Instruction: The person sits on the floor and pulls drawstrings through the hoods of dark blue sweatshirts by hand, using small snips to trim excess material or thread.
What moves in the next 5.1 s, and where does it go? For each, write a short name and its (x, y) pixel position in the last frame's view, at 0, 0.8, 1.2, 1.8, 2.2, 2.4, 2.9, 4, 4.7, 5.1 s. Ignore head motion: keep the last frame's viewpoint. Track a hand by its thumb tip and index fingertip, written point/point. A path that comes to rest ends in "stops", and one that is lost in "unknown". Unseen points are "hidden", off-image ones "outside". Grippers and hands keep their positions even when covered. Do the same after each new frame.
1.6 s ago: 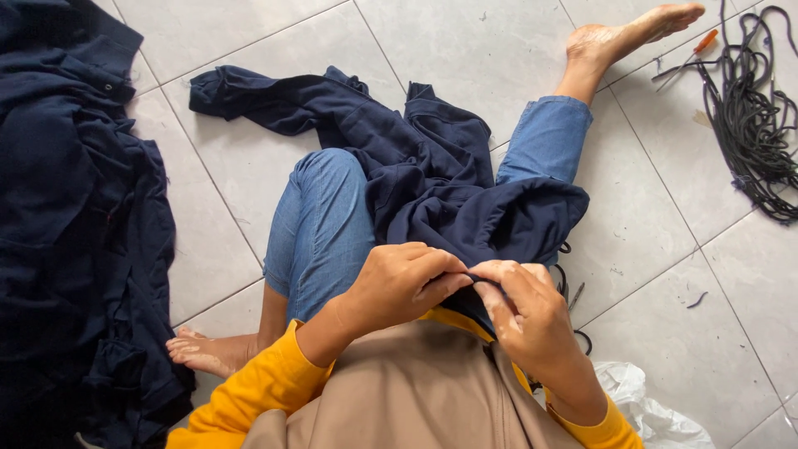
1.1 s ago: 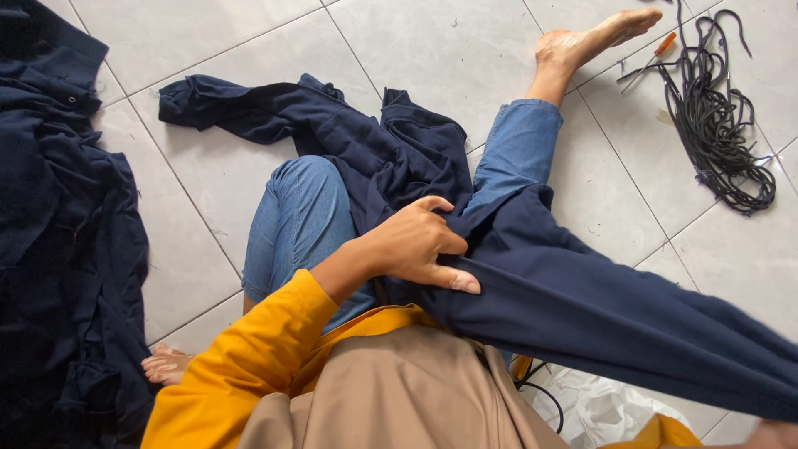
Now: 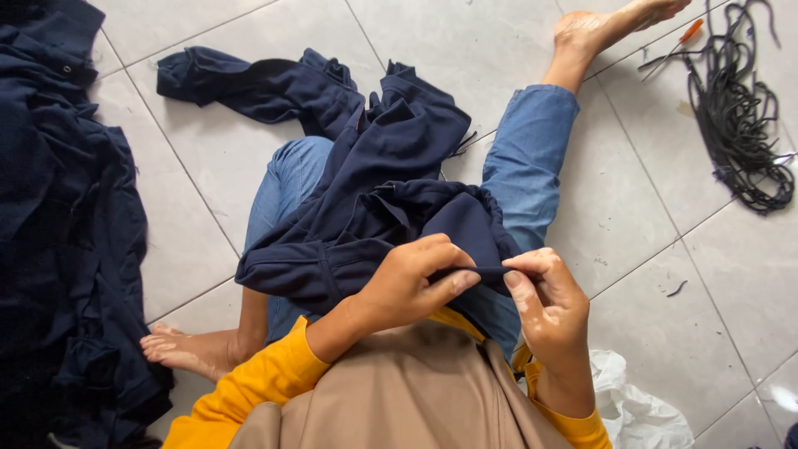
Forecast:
navy hooded sweatshirt: (380, 187) (375, 189) (374, 191) (380, 192) (395, 202) (395, 200) (401, 200) (397, 196) (394, 197) (401, 196)
single black drawstring: hidden (544, 256) (543, 258) (514, 241) (498, 231) (498, 221) stops
left hand: (474, 277)/(475, 270) (456, 270)/(464, 263) (453, 271)/(451, 271) (379, 232)/(372, 245) (311, 215)/(311, 227) (408, 255)/(411, 255) (440, 274)/(440, 268) (435, 273)/(438, 257) (415, 258)/(413, 258) (432, 270)/(432, 263)
right hand: (512, 271)/(505, 268) (485, 256)/(479, 251) (471, 269)/(464, 257) (535, 281)/(528, 281) (601, 263)/(594, 273) (529, 256)/(526, 237) (469, 265)/(466, 261) (460, 258)/(460, 255) (500, 267)/(496, 260) (465, 256)/(461, 254)

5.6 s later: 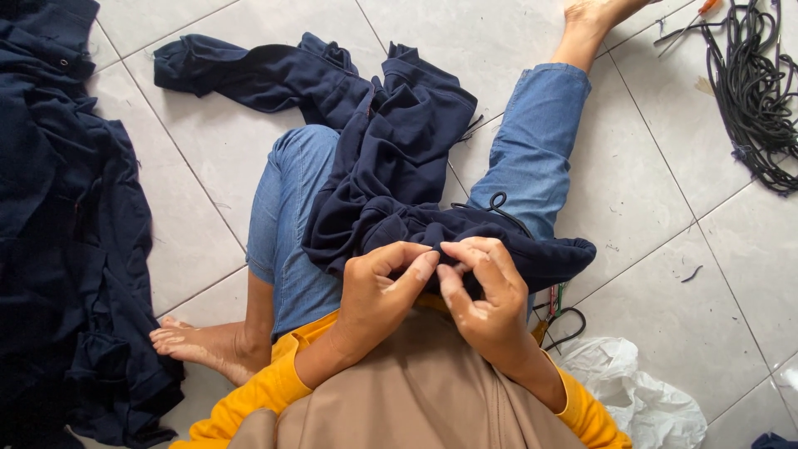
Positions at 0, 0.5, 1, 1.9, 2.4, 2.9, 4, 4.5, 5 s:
navy hooded sweatshirt: (394, 182) (394, 181) (391, 182) (394, 184) (393, 195) (380, 227) (408, 183) stops
single black drawstring: (496, 205) (496, 202) (494, 203) (495, 205) (498, 201) (552, 238) hidden hidden hidden
left hand: (431, 258)/(439, 254) (426, 262)/(435, 254) (424, 264)/(430, 252) (401, 246)/(401, 243) (281, 193)/(277, 195) (58, 219)/(78, 220) (419, 276)/(420, 267) (422, 270)/(424, 265) (424, 276)/(429, 269)
right hand: (442, 256)/(443, 242) (442, 258)/(442, 252) (448, 256)/(447, 253) (436, 279)/(433, 270) (536, 311)/(544, 334) (627, 293)/(622, 315) (452, 258)/(452, 257) (444, 261)/(441, 261) (443, 265)/(444, 260)

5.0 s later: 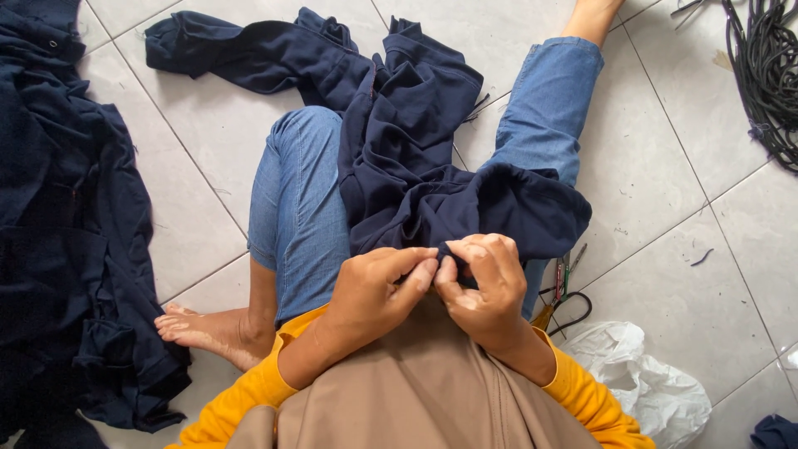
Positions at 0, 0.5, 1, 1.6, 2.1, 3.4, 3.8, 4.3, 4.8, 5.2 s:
navy hooded sweatshirt: (409, 166) (409, 170) (411, 169) (435, 198) (381, 166) (380, 160) (381, 160) (381, 160) (382, 172) (413, 146)
single black drawstring: hidden hidden hidden hidden hidden (560, 228) (559, 227) (513, 200) (486, 186) (447, 152)
left hand: (430, 263)/(435, 255) (399, 228)/(398, 223) (446, 256)/(444, 257) (446, 207)/(420, 196) (366, 288)/(381, 245) (466, 237)/(468, 238) (462, 242)/(465, 232) (440, 233)/(438, 226) (198, 144)/(201, 134) (442, 248)/(436, 251)
right hand: (449, 252)/(450, 247) (451, 264)/(447, 257) (463, 265)/(455, 246) (691, 314)/(690, 308) (517, 245)/(516, 254) (474, 243)/(473, 230) (491, 227)/(481, 220) (470, 256)/(465, 240) (535, 296)/(539, 302) (483, 261)/(473, 244)

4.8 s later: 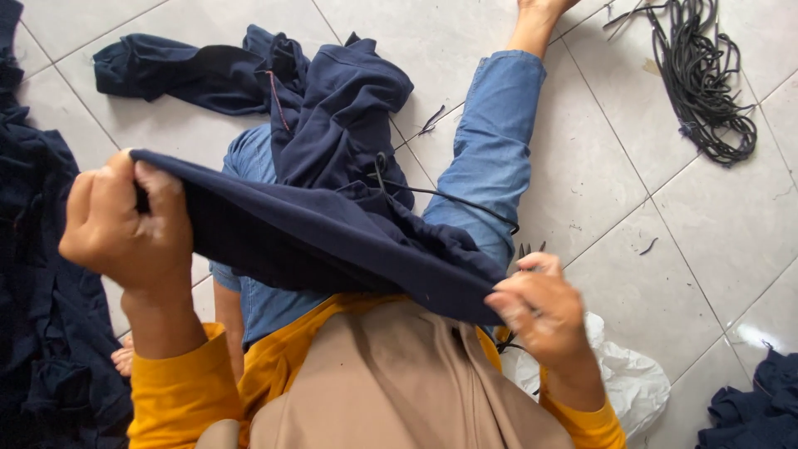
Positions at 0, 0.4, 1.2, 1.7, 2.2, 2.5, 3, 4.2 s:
navy hooded sweatshirt: (337, 187) (364, 161) (380, 156) (370, 165) (364, 164) (358, 163) (361, 165) (312, 169)
single black drawstring: (436, 195) (397, 165) (405, 163) (399, 164) (395, 163) (388, 162) (392, 164) (356, 167)
left hand: (144, 169)/(147, 159) (400, 256)/(394, 260) (429, 265)/(428, 251) (429, 248)/(433, 240) (425, 239)/(431, 232) (422, 246)/(423, 236) (410, 252)/(418, 239) (387, 260)/(390, 248)
right hand: (491, 296)/(497, 301) (439, 266)/(428, 251) (474, 250)/(464, 249) (467, 244)/(459, 242) (439, 246)/(451, 231) (447, 237)/(448, 229) (431, 233)/(429, 226) (409, 250)/(400, 242)

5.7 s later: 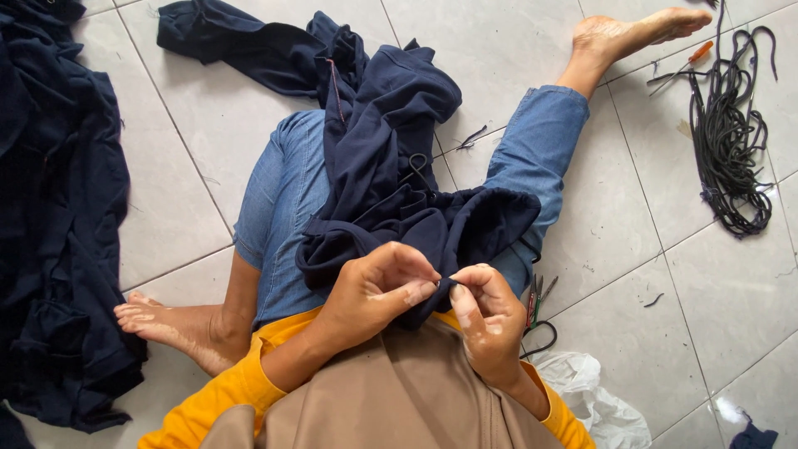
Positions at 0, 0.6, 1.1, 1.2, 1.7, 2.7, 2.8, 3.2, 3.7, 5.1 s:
navy hooded sweatshirt: (380, 168) (378, 168) (389, 167) (394, 163) (357, 79) outside (285, 20) (309, 78) (310, 70) (333, 59)
single black drawstring: (418, 167) (416, 168) (423, 168) (427, 166) (420, 148) (408, 117) (413, 111) (442, 96) (442, 93) (441, 70)
left hand: (429, 287)/(431, 273) (427, 295)/(432, 286) (418, 291)/(413, 290) (409, 284)/(404, 282) (376, 168)/(354, 168) (350, 83)/(351, 80) (377, 115)/(378, 107) (435, 162)/(433, 156) (426, 154)/(431, 154) (411, 147)/(412, 140)
right hand: (458, 287)/(454, 286) (452, 293)/(446, 295) (481, 274)/(475, 249) (488, 247)/(475, 238) (422, 82)/(424, 84) (420, 150)/(418, 136) (443, 170)/(438, 166) (447, 164)/(446, 153) (430, 168)/(432, 154) (422, 155)/(410, 137)

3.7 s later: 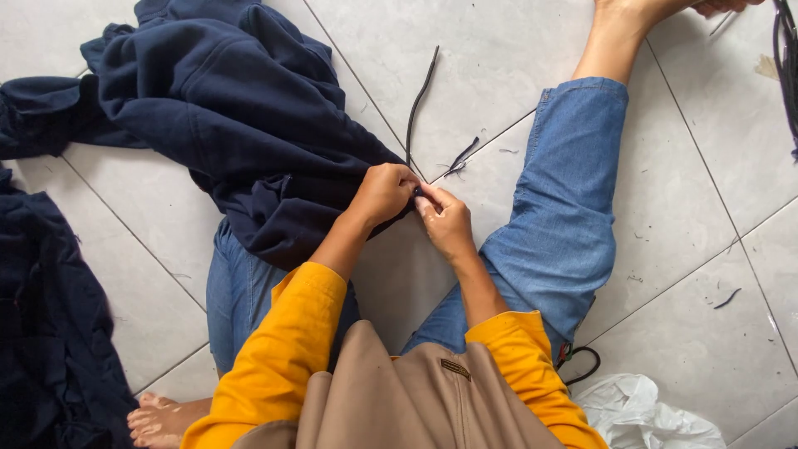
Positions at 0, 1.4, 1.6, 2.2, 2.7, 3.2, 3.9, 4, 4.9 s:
navy hooded sweatshirt: (249, 125) (244, 146) (238, 146) (196, 203) (260, 320) (274, 318) (279, 313) stops
single black drawstring: (416, 105) (384, 123) (379, 120) (329, 170) (349, 244) (363, 238) (368, 233) (370, 232) (372, 226)
left hand: (411, 184)/(417, 180) (369, 225)/(366, 220) (370, 231)/(364, 227) (367, 323)/(352, 295) outside outside outside outside/(385, 436) outside
right hand: (418, 200)/(418, 182) (381, 238)/(363, 217) (379, 230)/(369, 218) (394, 323)/(395, 317) outside outside/(422, 448) (421, 446)/(414, 447) (418, 447)/(404, 436) outside

